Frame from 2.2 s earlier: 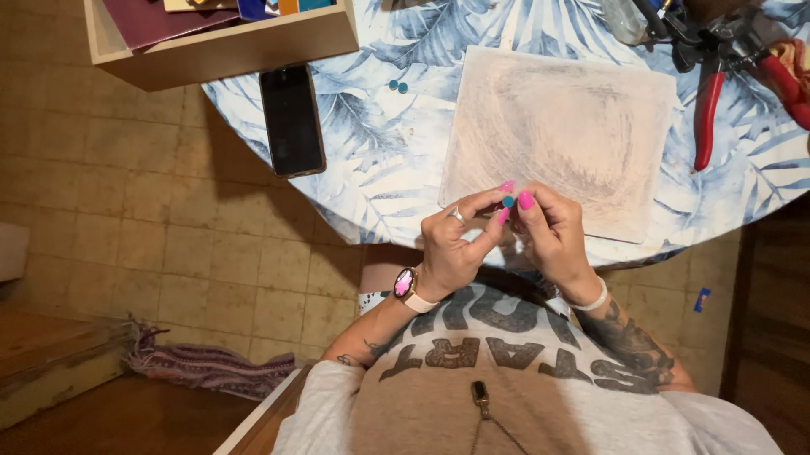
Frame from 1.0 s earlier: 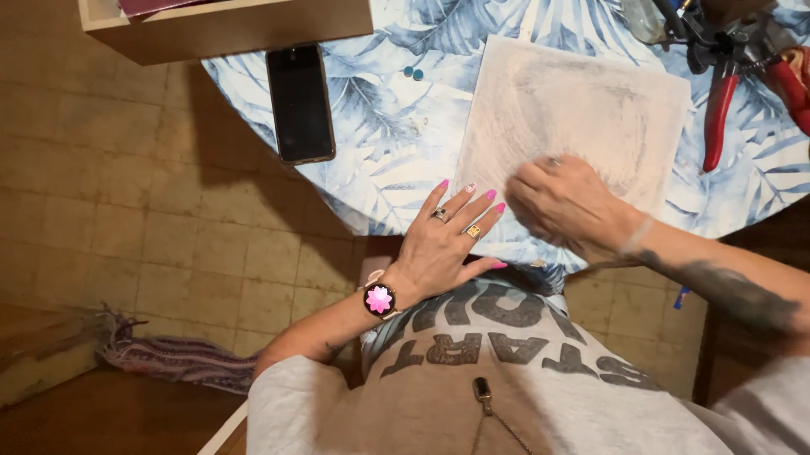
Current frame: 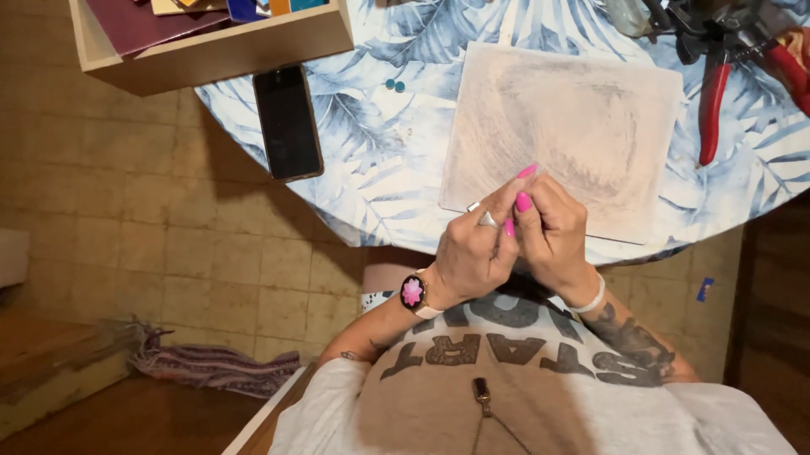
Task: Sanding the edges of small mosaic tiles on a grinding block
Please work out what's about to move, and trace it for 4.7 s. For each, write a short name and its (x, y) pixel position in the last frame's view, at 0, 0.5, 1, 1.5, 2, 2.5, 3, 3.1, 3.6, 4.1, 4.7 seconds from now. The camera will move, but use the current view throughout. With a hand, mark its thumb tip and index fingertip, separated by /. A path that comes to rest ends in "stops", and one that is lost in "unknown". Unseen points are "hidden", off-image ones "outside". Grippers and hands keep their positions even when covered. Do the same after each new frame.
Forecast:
small round teal mosaic tile: hidden (517, 201) hidden hidden hidden hidden (498, 203) (497, 205) stops
left hand: (516, 222)/(528, 176) (500, 224)/(520, 190) (494, 260)/(488, 217) (495, 278)/(485, 218) (497, 229)/(498, 186) (494, 216)/(506, 182) (498, 215)/(506, 186) (499, 211)/(509, 181) (501, 219)/(507, 189) (501, 221)/(505, 195) (493, 226)/(493, 193)
right hand: (518, 197)/(515, 216) (526, 196)/(517, 222) (467, 174)/(482, 174) (457, 165)/(467, 162) (530, 198)/(534, 203) (493, 199)/(499, 218) (511, 191)/(503, 228) (520, 193)/(504, 229) (523, 193)/(496, 224) (522, 195)/(507, 229) (507, 203)/(495, 225)

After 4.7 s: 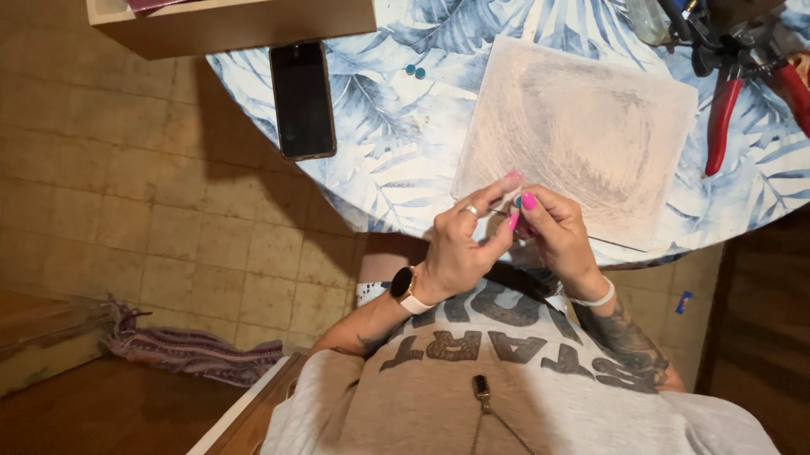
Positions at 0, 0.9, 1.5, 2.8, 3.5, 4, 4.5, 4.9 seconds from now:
small round teal mosaic tile: (518, 202) hidden hidden (533, 195) (526, 197) (529, 202) (528, 205) (524, 209)
left hand: (515, 216)/(518, 182) (492, 252)/(484, 210) (491, 252)/(488, 207) (524, 221)/(532, 181) (519, 212)/(539, 181) (525, 216)/(544, 187) (526, 220)/(531, 196) (524, 220)/(528, 199)
right hand: (526, 195)/(512, 217) (532, 220)/(534, 220) (525, 220)/(532, 216) (546, 193)/(533, 216) (543, 202)/(527, 219) (536, 204)/(529, 223) (540, 201)/(533, 223) (531, 201)/(522, 224)

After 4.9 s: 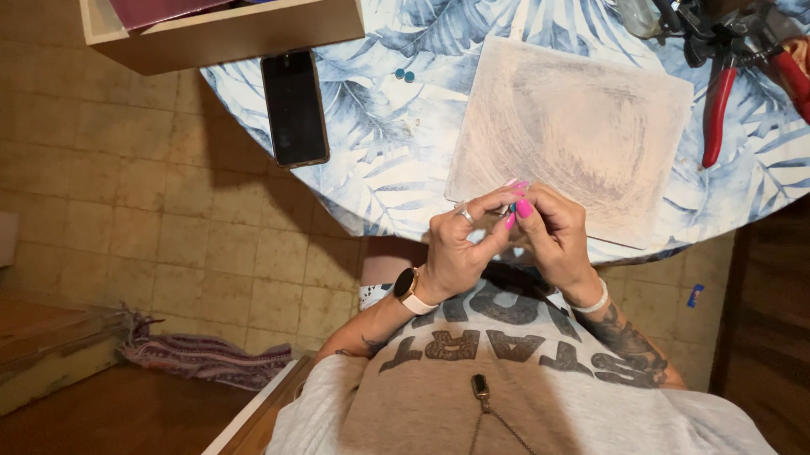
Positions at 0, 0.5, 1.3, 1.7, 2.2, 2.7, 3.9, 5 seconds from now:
left hand: (513, 219)/(516, 198) (496, 245)/(496, 204) (492, 249)/(491, 208) (492, 249)/(492, 208) (503, 221)/(512, 190) (504, 227)/(506, 191) (499, 271)/(490, 206) (522, 214)/(545, 182)
right hand: (519, 200)/(512, 224) (499, 161)/(510, 160) (493, 184)/(502, 181) (520, 222)/(530, 217) (518, 209)/(514, 236) (510, 212)/(510, 220) (585, 238)/(585, 231) (529, 188)/(523, 215)

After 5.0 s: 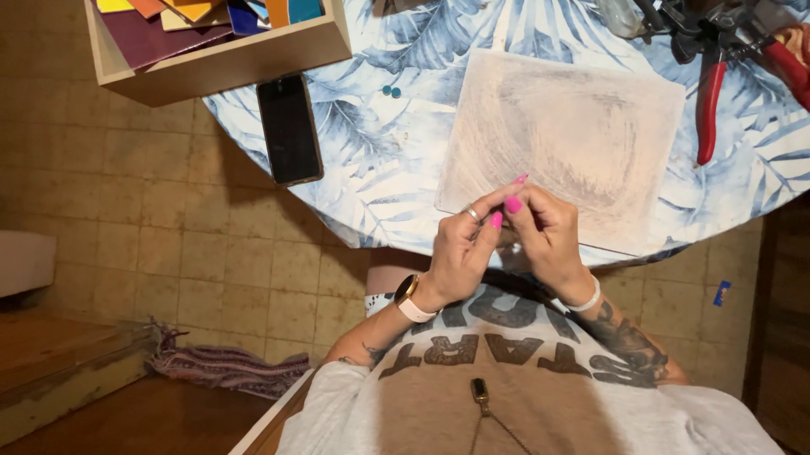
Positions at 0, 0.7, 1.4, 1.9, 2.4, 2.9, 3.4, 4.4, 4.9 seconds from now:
left hand: (498, 220)/(520, 188) (497, 218)/(512, 187) (495, 221)/(512, 192) (497, 223)/(505, 201) (503, 227)/(504, 209) (492, 229)/(489, 209) (495, 276)/(486, 224) (476, 210)/(495, 184) (492, 211)/(507, 183)
right hand: (507, 194)/(504, 221) (550, 190)/(503, 220) (503, 215)/(500, 224) (510, 213)/(508, 226) (510, 210)/(505, 228) (503, 207)/(501, 226) (479, 107)/(488, 111) (503, 196)/(492, 212) (506, 199)/(498, 218)

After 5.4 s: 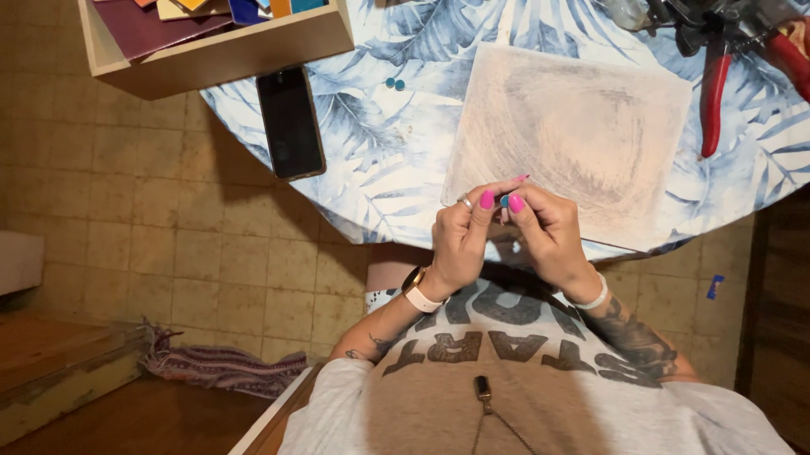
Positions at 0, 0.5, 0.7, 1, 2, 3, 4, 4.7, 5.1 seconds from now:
small round teal mosaic tile: (505, 201) (498, 198) (501, 199) (502, 199) hidden outside outside outside hidden
left hand: (492, 193)/(522, 180) (488, 205)/(511, 177) (487, 209)/(512, 181) (484, 215)/(507, 184) (413, 89)/(435, 58) (414, 98)/(437, 73) (416, 98)/(443, 77) (378, 77)/(367, 47) (396, 82)/(389, 65)
right hand: (514, 198)/(506, 222) (518, 199)/(501, 219) (523, 201)/(504, 219) (517, 196)/(501, 224) outside outside outside (502, 21)/(518, 33) (518, 159)/(513, 160)

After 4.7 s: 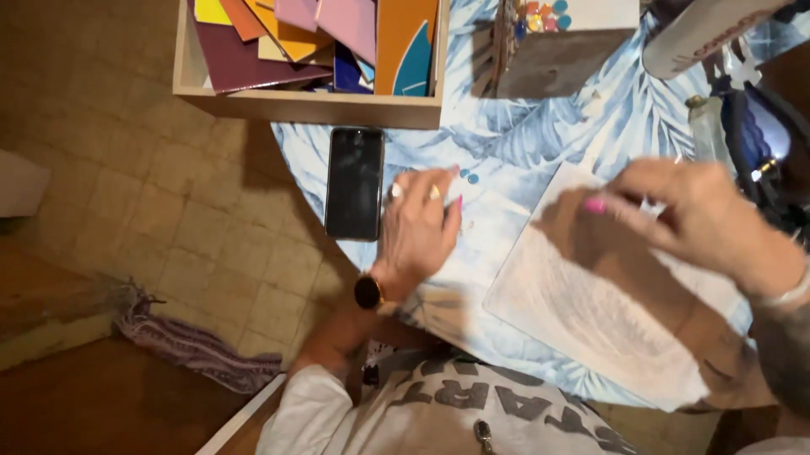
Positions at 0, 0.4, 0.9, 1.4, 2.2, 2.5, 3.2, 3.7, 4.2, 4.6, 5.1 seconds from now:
small round teal mosaic tile: (473, 178) (471, 179) (541, 252) (571, 277) (599, 315) (610, 331) (583, 325) hidden hidden hidden hidden
left hand: (458, 198)/(456, 167) (469, 195)/(468, 178) (549, 275)/(544, 265) (589, 311)/(595, 290) (559, 397)/(573, 339) (576, 388)/(580, 344) (591, 361)/(594, 339) (547, 416)/(565, 358) (542, 422)/(568, 354) (541, 415)/(565, 358) (541, 413)/(564, 359)
right hand: (602, 202)/(611, 209) (578, 333)/(571, 327) (575, 265)/(551, 286) (595, 280)/(572, 292) (625, 361)/(647, 367) (622, 346)/(621, 369) (594, 342)/(585, 350) (555, 309)/(565, 310) (639, 384)/(644, 387) (544, 219)/(553, 222) (577, 351)/(585, 353)

